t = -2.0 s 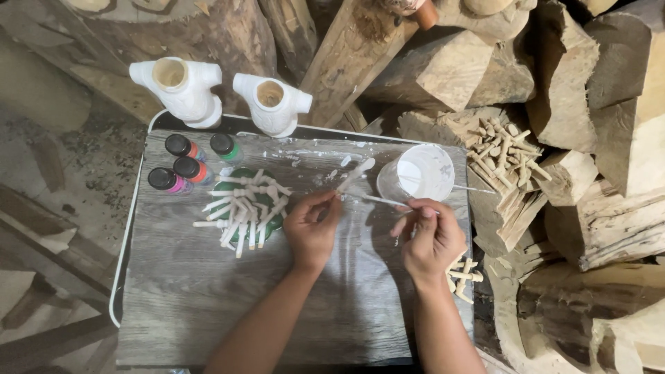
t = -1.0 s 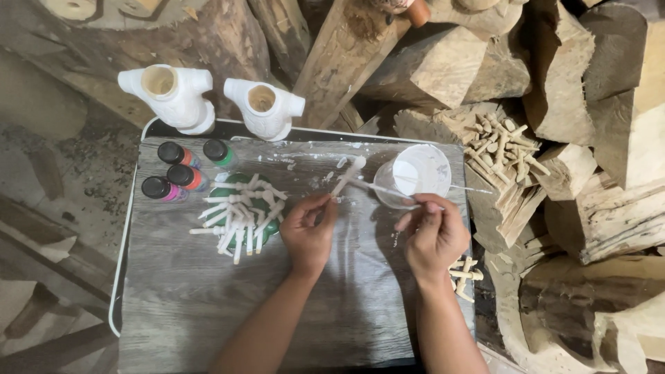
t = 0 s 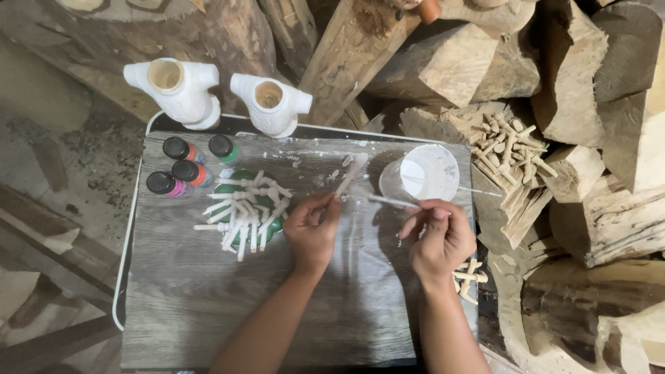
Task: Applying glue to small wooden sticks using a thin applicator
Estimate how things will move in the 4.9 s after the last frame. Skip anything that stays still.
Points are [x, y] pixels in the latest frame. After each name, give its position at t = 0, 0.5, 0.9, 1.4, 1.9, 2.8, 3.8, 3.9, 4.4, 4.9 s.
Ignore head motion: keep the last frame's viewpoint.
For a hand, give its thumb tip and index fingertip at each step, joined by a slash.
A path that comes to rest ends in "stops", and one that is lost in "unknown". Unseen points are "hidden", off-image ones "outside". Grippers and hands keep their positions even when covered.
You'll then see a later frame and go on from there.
thin white applicator brush: [396, 203] [387, 194] [390, 199] [390, 189] [392, 188] [382, 196] [388, 198] [381, 201] [392, 187] [388, 191]
right hand: [448, 208]/[425, 205] [447, 206]/[426, 203] [441, 208]/[421, 204] [448, 207]/[427, 202] [444, 203]/[425, 200] [444, 210]/[423, 207] [441, 217]/[422, 211] [428, 214]/[411, 211] [448, 210]/[429, 204] [447, 216]/[428, 210]

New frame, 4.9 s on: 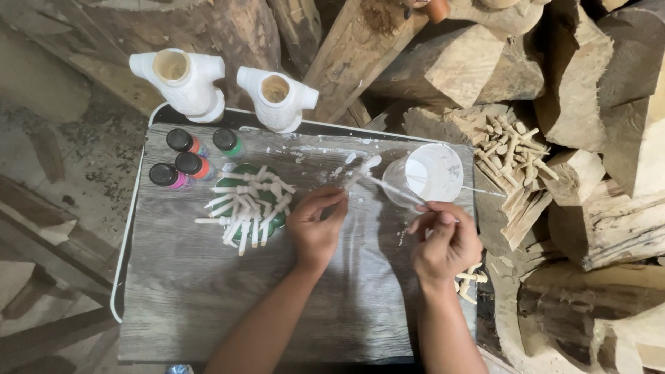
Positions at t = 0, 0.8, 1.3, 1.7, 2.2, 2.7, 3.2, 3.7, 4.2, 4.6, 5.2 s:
thin white applicator brush: [393, 189] [396, 188] [403, 183] [399, 185] [390, 193] [398, 188] [399, 190] [397, 193] [466, 197] [435, 176] [433, 177]
right hand: [451, 216]/[432, 209] [449, 219]/[430, 211] [458, 215]/[438, 206] [454, 217]/[436, 209] [435, 219]/[418, 213] [452, 212]/[432, 206] [459, 215]/[439, 208] [449, 213]/[430, 208] [522, 238]/[508, 228] [467, 188]/[453, 184] [466, 185]/[449, 184]

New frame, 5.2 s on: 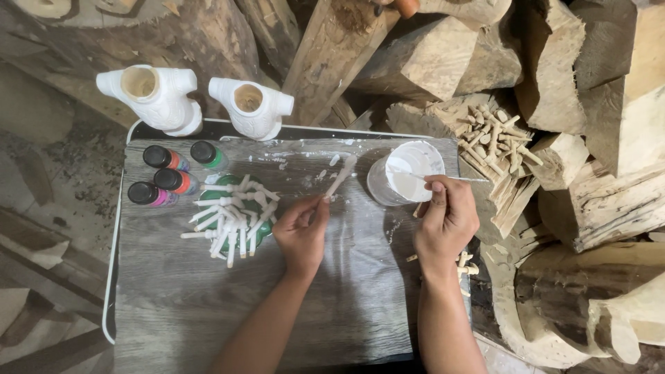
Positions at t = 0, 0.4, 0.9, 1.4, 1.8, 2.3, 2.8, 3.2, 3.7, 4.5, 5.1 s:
thin white applicator brush: [412, 175] [456, 185] [390, 196] [381, 199] [377, 197] [371, 196] [379, 190] [383, 189] [371, 199] stops
right hand: [445, 180]/[429, 180] [515, 210]/[491, 200] [457, 210]/[437, 208] [434, 204]/[413, 203] [427, 202]/[407, 202] [430, 206]/[410, 204] [431, 201]/[411, 198] [435, 206]/[415, 202] [426, 209]/[407, 206] [420, 206]/[402, 205] [426, 205]/[407, 202]

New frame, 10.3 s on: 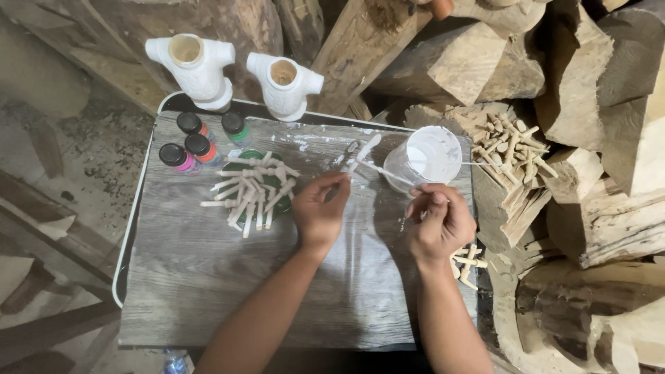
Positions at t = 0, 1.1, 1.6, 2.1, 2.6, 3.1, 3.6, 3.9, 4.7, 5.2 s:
thin white applicator brush: [390, 175] [402, 168] [394, 168] [399, 168] [392, 166] [399, 170] [401, 166] [401, 163] [403, 161] [394, 170]
right hand: [442, 195]/[423, 192] [450, 195]/[431, 190] [427, 202]/[414, 193] [429, 208]/[416, 197] [421, 204]/[411, 195] [437, 202]/[421, 195] [436, 205]/[422, 196] [438, 205]/[424, 194] [439, 199]/[422, 191] [433, 207]/[418, 197]

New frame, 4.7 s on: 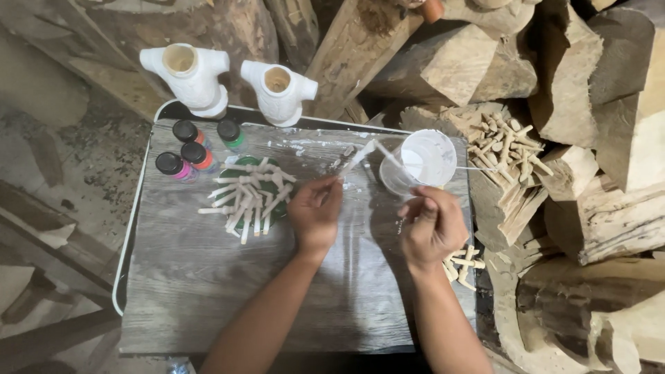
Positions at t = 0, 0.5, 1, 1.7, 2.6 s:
thin white applicator brush: [396, 164] [388, 172] [394, 168] [387, 172] [434, 150]
right hand: [432, 201]/[417, 192] [427, 209]/[413, 199] [433, 199]/[417, 192] [419, 204]/[406, 197] [436, 185]/[434, 180]

